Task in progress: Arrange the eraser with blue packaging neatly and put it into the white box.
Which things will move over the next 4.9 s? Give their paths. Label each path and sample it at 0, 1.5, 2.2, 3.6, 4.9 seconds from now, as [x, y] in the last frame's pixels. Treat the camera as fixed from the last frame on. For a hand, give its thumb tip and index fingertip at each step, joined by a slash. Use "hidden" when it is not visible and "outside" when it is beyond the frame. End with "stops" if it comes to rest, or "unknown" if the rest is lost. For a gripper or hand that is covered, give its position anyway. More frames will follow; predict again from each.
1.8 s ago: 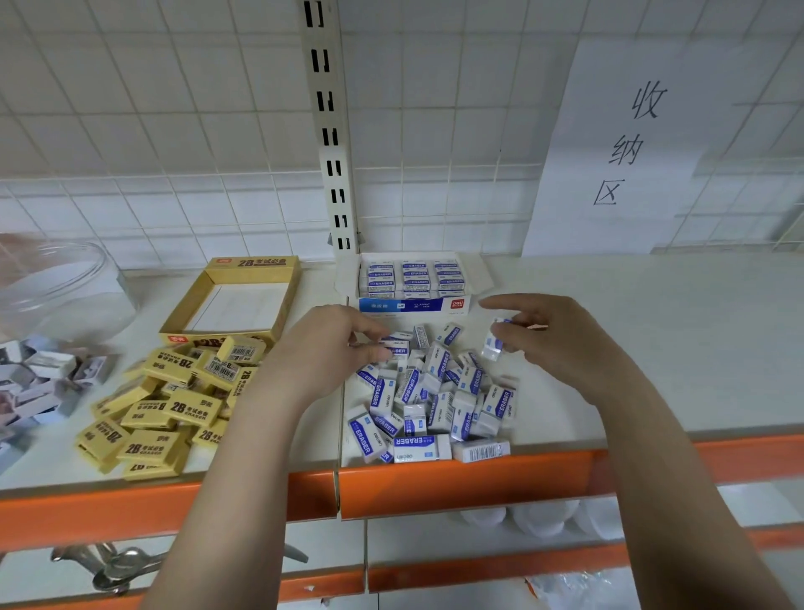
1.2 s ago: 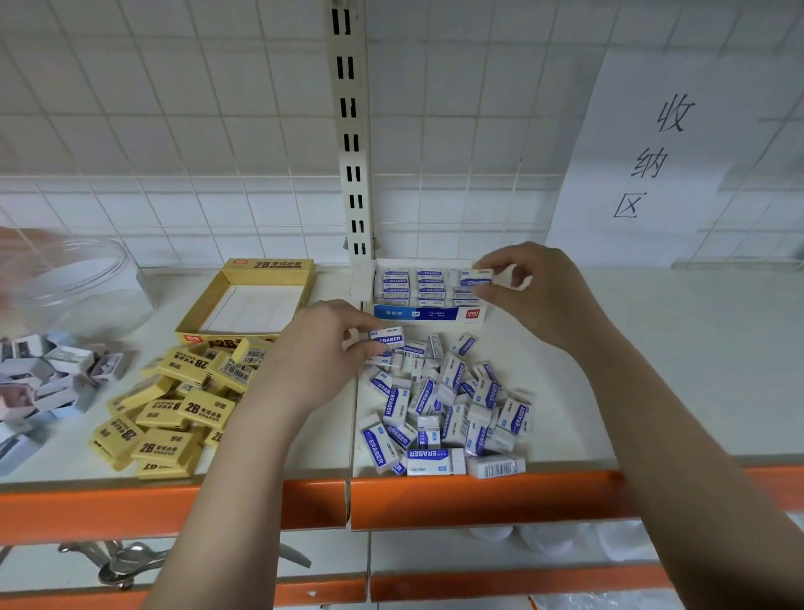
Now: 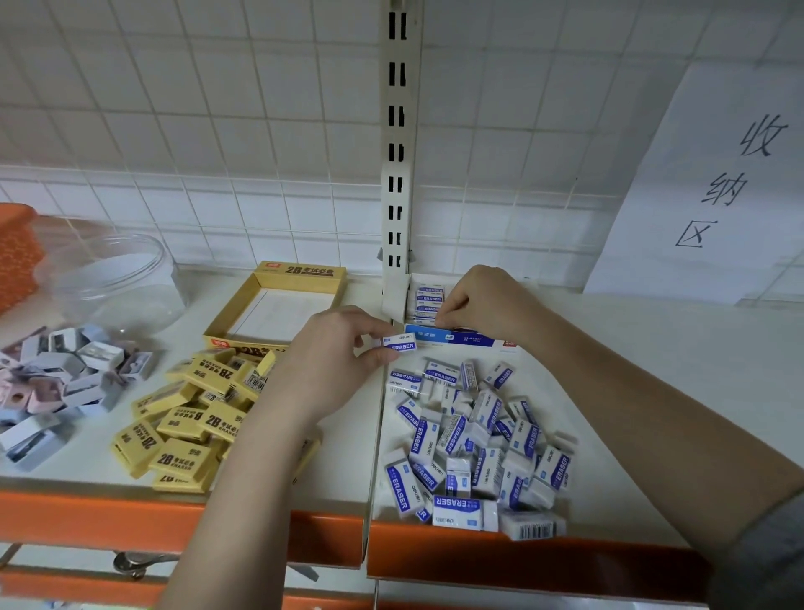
blue and white eraser: [520, 410] [520, 410] [518, 406] [595, 349] [466, 317]
blue and white eraser: [486, 407] [486, 407] [486, 407] [493, 389] [395, 333]
left hand: [397, 344]/[403, 323] [507, 325]/[504, 310] [462, 313]/[469, 307] [491, 398]/[492, 381] [392, 336]/[407, 319]
right hand: [436, 319]/[434, 319] [574, 374]/[567, 380] [521, 422]/[505, 398] [597, 354]/[597, 320] [464, 327]/[460, 306]

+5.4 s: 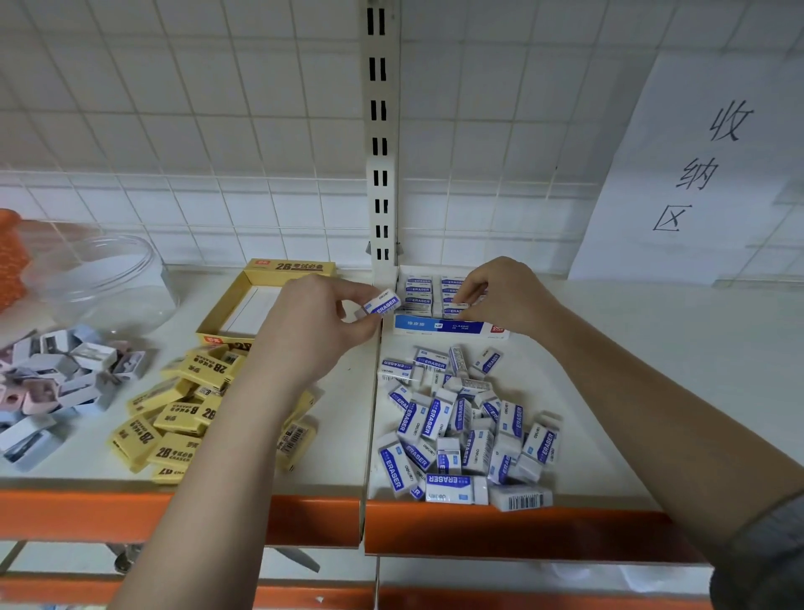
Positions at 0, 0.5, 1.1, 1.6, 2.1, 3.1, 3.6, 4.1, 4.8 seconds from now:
blue and white eraser: [382, 303] [415, 291] [422, 307] [422, 307] hidden hidden hidden hidden hidden
blue and white eraser: [541, 444] [541, 444] [541, 444] [541, 444] [541, 444] [569, 355] [488, 288] hidden hidden
blue and white eraser: [475, 387] [475, 387] [475, 387] [475, 387] [475, 387] [473, 379] [434, 336] [422, 307] [420, 308]
left hand: [377, 310]/[384, 287] [411, 289]/[418, 269] [413, 305]/[419, 298] [418, 306]/[418, 290] [425, 291]/[435, 292] [461, 364]/[469, 366] [422, 323]/[427, 323] [409, 289]/[415, 287] [406, 290]/[411, 287]
right hand: [457, 319]/[455, 306] [472, 302]/[475, 291] [515, 342]/[509, 344] [510, 350]/[505, 347] [579, 419]/[528, 408] [570, 357]/[581, 352] [492, 280]/[491, 264] [466, 313]/[451, 315] [486, 310]/[487, 319]

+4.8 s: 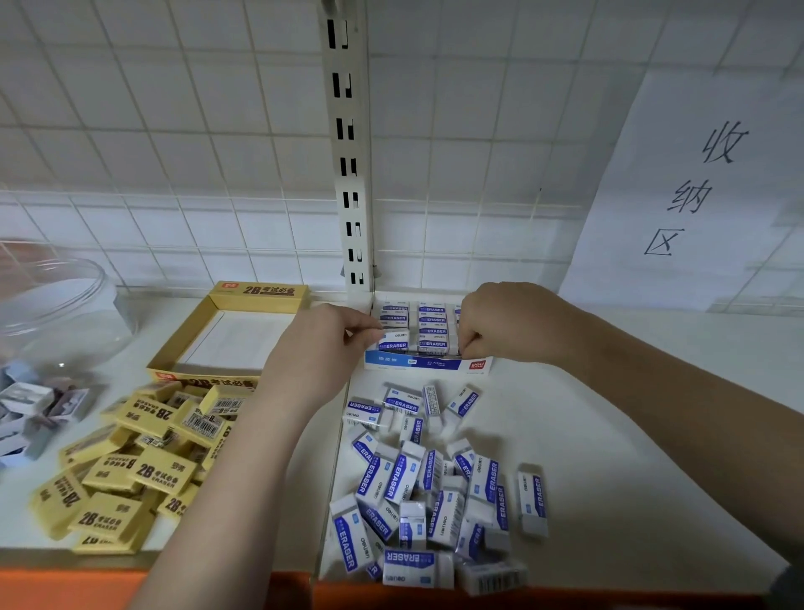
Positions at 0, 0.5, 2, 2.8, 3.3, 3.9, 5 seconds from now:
blue and white eraser: hidden [448, 346] [466, 347] [435, 345] hidden hidden hidden
blue and white eraser: [393, 340] [439, 392] [453, 406] stops
left hand: [377, 323]/[384, 318] [426, 371]/[433, 371] [449, 337]/[440, 337] [429, 312]/[426, 295] [401, 312]/[406, 305] [393, 311]/[403, 306] [396, 331]/[399, 305]
right hand: [465, 342]/[466, 351] [463, 344]/[465, 352] [477, 351]/[454, 339] [455, 346]/[437, 341] [439, 352]/[423, 352] [467, 329]/[441, 354] [478, 335]/[472, 338]

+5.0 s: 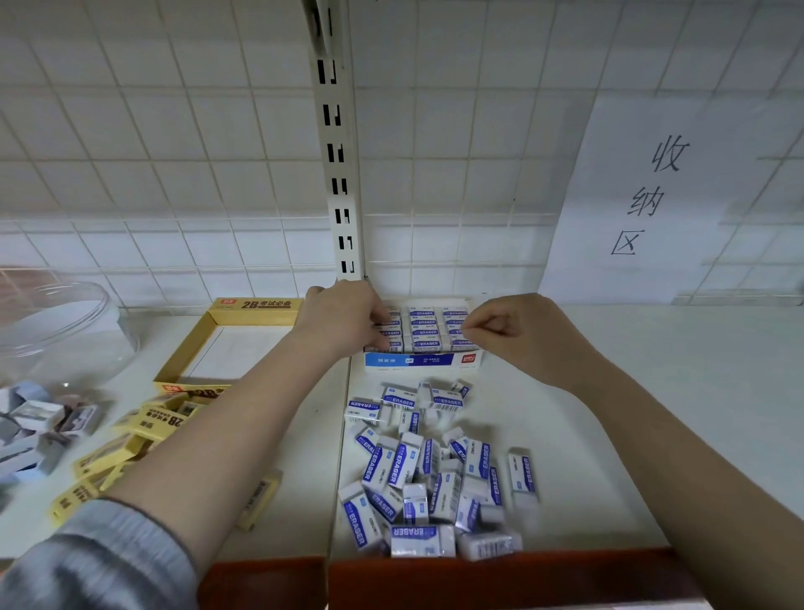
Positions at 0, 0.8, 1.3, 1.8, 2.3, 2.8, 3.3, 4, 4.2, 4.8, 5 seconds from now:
blue and white eraser: [523, 477] [522, 475] [544, 346] [416, 326] [450, 344] hidden hidden hidden hidden hidden hidden
blue and white eraser: [446, 399] [446, 399] [448, 396] [381, 374] [373, 368] [374, 358] [425, 340] [426, 345] hidden hidden hidden
left hand: [390, 335]/[391, 311] [431, 358]/[436, 340] [453, 395]/[451, 371] [385, 370]/[376, 350] [377, 363]/[375, 342] [378, 356]/[375, 339] [427, 341]/[423, 329] [424, 348]/[422, 338] [424, 349]/[408, 321] [376, 316]/[385, 310] [394, 326]/[392, 318]
right hand: [465, 333]/[460, 336] [536, 478]/[494, 465] [543, 359]/[531, 334] [411, 343]/[409, 323] [452, 349]/[442, 343] [444, 344]/[428, 345] [456, 329]/[447, 331] [450, 333]/[442, 335] [448, 331]/[442, 333] [402, 346]/[383, 345] [405, 350]/[389, 354]

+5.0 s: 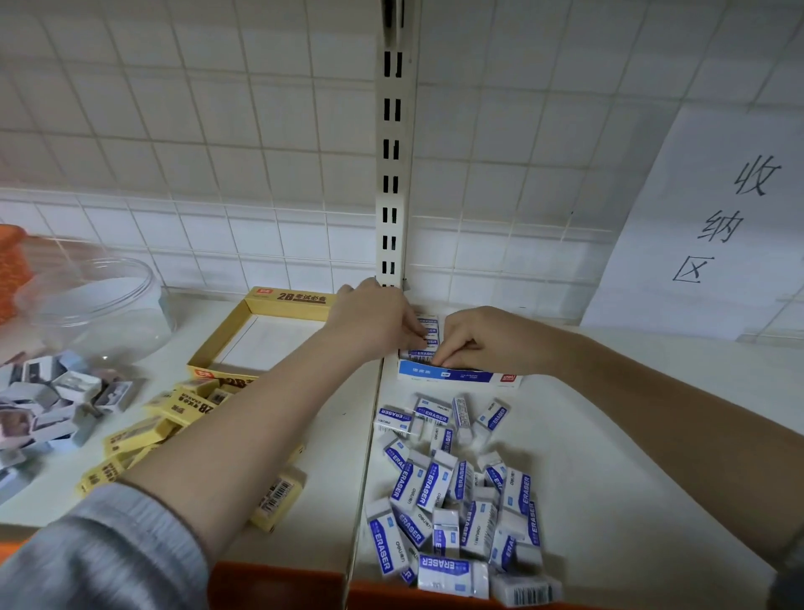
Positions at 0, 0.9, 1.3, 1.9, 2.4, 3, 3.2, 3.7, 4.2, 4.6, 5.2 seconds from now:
blue and white eraser: [518, 492] [518, 492] [518, 492] [518, 492] [518, 492] [542, 466] [537, 370] [456, 353] [466, 357] [471, 340] [478, 313]
blue and white eraser: [436, 484] [436, 484] [436, 484] [436, 484] [436, 484] [436, 484] [433, 491] [431, 455] [410, 415] [414, 324] [423, 326]
left hand: [431, 334]/[428, 326] [422, 329]/[428, 328] [421, 329]/[425, 330] [419, 328]/[426, 322] [403, 356]/[417, 343] [446, 415]/[458, 403] [470, 471]/[476, 457] [455, 427]/[446, 418] [421, 383]/[414, 374] [402, 290]/[391, 315] [425, 349]/[422, 321]
right hand: [441, 361]/[423, 363] [477, 345]/[438, 359] [487, 342]/[451, 356] [486, 338]/[460, 336] [506, 339]/[478, 343] [525, 485]/[514, 466] [526, 377]/[532, 362] [453, 361]/[449, 346] [466, 357]/[460, 351] [442, 339]/[438, 316] [481, 324]/[468, 293]

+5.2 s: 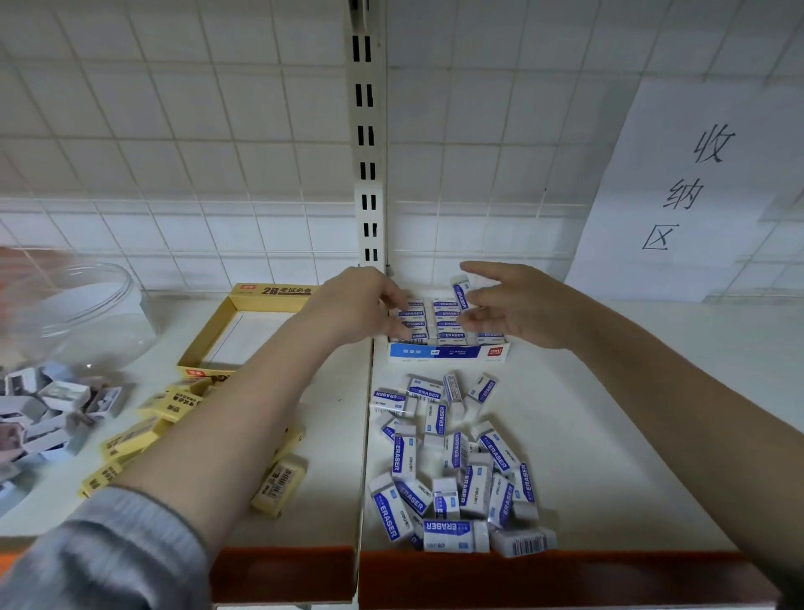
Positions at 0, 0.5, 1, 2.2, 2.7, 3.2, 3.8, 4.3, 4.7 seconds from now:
blue and white eraser: [462, 293] [406, 325] [401, 338] hidden hidden hidden hidden hidden hidden
left hand: [413, 331]/[408, 305] [401, 323]/[402, 307] [401, 322]/[407, 305] [399, 320]/[405, 307] [409, 322]/[403, 308] [410, 328]/[401, 310] [387, 331]/[407, 333] [357, 342]/[403, 331] [351, 339]/[405, 324]
right hand: [465, 303]/[451, 275] [409, 333]/[392, 313] [397, 331]/[380, 336] [395, 335]/[393, 337] [401, 343]/[412, 339] [409, 346]/[425, 339] [416, 335]/[419, 344] [429, 324]/[435, 321] [428, 336]/[432, 344]

